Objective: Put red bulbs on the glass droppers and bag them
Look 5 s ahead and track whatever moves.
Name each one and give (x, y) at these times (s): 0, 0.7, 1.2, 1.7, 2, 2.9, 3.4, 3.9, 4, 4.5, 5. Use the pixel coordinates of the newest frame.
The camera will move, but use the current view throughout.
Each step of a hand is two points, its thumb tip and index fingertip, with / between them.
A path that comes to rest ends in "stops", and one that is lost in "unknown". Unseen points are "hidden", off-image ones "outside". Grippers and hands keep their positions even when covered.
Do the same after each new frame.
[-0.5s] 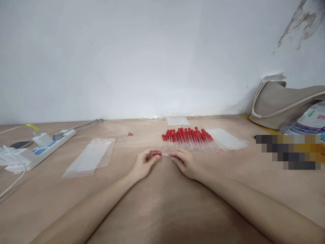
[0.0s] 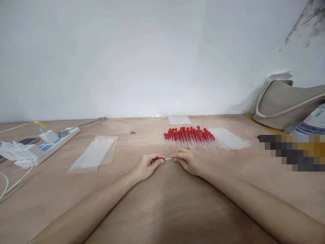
glass dropper with red bulb: (167, 159) (167, 165) (154, 146) (166, 139) stops
clear plastic zip bag: (102, 151) (102, 151) (102, 151) (102, 151) (102, 151) (124, 153) (137, 154) (165, 174) stops
left hand: (163, 160)/(166, 160) (166, 167)/(167, 165) (154, 141)/(149, 139) (167, 135)/(163, 133) (163, 144)/(159, 137) unknown
right hand: (175, 158)/(170, 158) (172, 162)/(175, 170) (175, 160)/(171, 153) (181, 158)/(178, 158) (180, 161)/(177, 159) (181, 170)/(173, 161) (183, 166)/(177, 157) (185, 169)/(183, 168) (186, 172)/(181, 170) (189, 201)/(172, 180) (189, 152)/(186, 150)

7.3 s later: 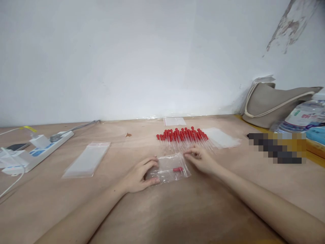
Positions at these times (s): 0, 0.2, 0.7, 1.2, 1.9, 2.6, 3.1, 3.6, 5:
glass dropper with red bulb: (169, 171) (169, 170) (169, 170) (169, 170) (170, 175) (170, 175) (168, 179) (169, 176) (170, 174)
glass dropper with red bulb: hidden hidden (180, 132) (193, 154) (178, 164) (167, 172) (165, 175) (167, 172) (168, 171)
glass dropper with red bulb: hidden hidden hidden hidden hidden hidden (175, 137) (204, 148) (170, 168)
left hand: (158, 180)/(160, 168) (156, 176)/(155, 175) (156, 174)/(157, 174) (155, 172)/(156, 175) (158, 180)/(162, 164) (158, 180)/(156, 172) (155, 178)/(156, 173) (156, 180)/(163, 165) (157, 181)/(156, 171)
right hand: (186, 154)/(184, 155) (185, 134)/(183, 134) (178, 125)/(179, 126) (200, 142)/(203, 145) (187, 164)/(187, 162) (185, 144)/(184, 144) (173, 134)/(173, 133) (207, 134)/(211, 135) (187, 162)/(182, 161)

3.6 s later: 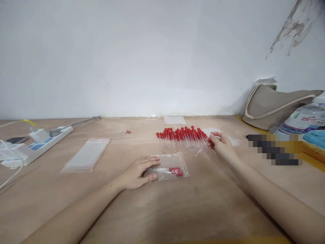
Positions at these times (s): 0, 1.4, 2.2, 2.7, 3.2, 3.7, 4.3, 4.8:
glass dropper with red bulb: (204, 147) (169, 166) (169, 167) (169, 166) (170, 167) (168, 167) hidden hidden
glass dropper with red bulb: hidden hidden (180, 133) (195, 154) (178, 162) (167, 164) stops
left hand: (155, 177)/(162, 163) (156, 178)/(156, 168) (155, 174)/(162, 166) (155, 174)/(162, 165) (156, 173)/(161, 159) (156, 173)/(161, 159) (157, 177)/(162, 163) (157, 177)/(162, 163)
right hand: (207, 134)/(211, 134) (186, 160)/(181, 159) (179, 128)/(181, 126) (203, 144)/(209, 146) (185, 161)/(185, 158) (185, 165)/(182, 157) (191, 145)/(190, 143) (179, 131)/(179, 131)

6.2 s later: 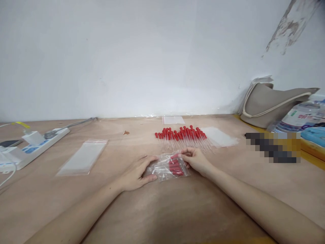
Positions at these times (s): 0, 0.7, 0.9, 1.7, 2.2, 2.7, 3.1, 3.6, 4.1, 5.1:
clear plastic zip bag: (167, 167) (162, 174) (153, 180) (131, 144) stops
glass dropper with red bulb: (168, 161) (163, 165) hidden hidden hidden hidden hidden hidden hidden hidden
clear plastic zip bag: (83, 158) (83, 158) (83, 158) (83, 158) (102, 154) (124, 150) (161, 171) (165, 173) (167, 172) (168, 171)
glass dropper with red bulb: hidden hidden hidden hidden hidden hidden hidden (170, 137) (193, 143) (196, 152)
left hand: (156, 177)/(160, 159) (149, 176)/(157, 163) (146, 162)/(150, 155) (129, 152)/(138, 144) unknown
right hand: (177, 156)/(181, 156) (176, 163)/(177, 159) (175, 181)/(167, 175) (176, 171)/(172, 164) (176, 170)/(172, 164) (175, 166)/(174, 164) (179, 147)/(177, 146) (169, 131)/(169, 132) (199, 129)/(199, 129) (206, 144)/(208, 145)

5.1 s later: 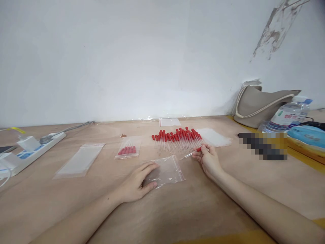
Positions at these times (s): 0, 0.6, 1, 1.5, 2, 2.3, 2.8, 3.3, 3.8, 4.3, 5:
clear plastic zip bag: (163, 171) (164, 169) (165, 167) (165, 168) (166, 167) (169, 167) stops
glass dropper with red bulb: (192, 153) (175, 164) (170, 165) (173, 167) (171, 168) (170, 170) (171, 173) (170, 173) (171, 174) stops
glass dropper with red bulb: hidden hidden hidden hidden hidden hidden hidden (181, 133) (188, 132) (190, 156) (170, 171)
left hand: (155, 183)/(160, 166) (159, 180)/(164, 162) (159, 180)/(165, 164) (159, 180)/(164, 163) (159, 179)/(164, 164) (159, 179)/(164, 165) (155, 175)/(158, 172) (156, 177)/(161, 166) stops
right hand: (200, 145)/(203, 146) (184, 163)/(186, 161) (180, 166)/(181, 162) (177, 172)/(182, 162) (181, 165)/(181, 164) (185, 159)/(181, 162) (185, 158)/(187, 161) (179, 129)/(178, 128) (193, 120)/(193, 120) (198, 145)/(201, 147) (183, 168)/(180, 167)

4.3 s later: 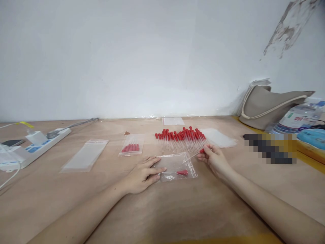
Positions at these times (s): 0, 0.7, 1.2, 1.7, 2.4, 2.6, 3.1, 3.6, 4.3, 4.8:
glass dropper with red bulb: (193, 156) (173, 170) (174, 168) (174, 169) (174, 169) (174, 168) (172, 169) (173, 169) (173, 170) hidden
glass dropper with red bulb: hidden hidden hidden (189, 131) (185, 158) (177, 164) (171, 166) (172, 166) (172, 166) hidden
glass dropper with red bulb: hidden hidden hidden hidden hidden hidden hidden (190, 133) (197, 152) (178, 164)
left hand: (159, 177)/(166, 169) (159, 177)/(164, 160) (160, 177)/(166, 166) (161, 178)/(166, 166) (161, 177)/(165, 160) stops
right hand: (202, 145)/(205, 147) (187, 168)/(183, 167) (191, 135)/(189, 133) (188, 122)/(189, 122) (195, 151)/(199, 151) (187, 162)/(189, 160) (185, 164)/(184, 163) (186, 129)/(186, 129) (204, 141)/(206, 143) (188, 163)/(189, 160)

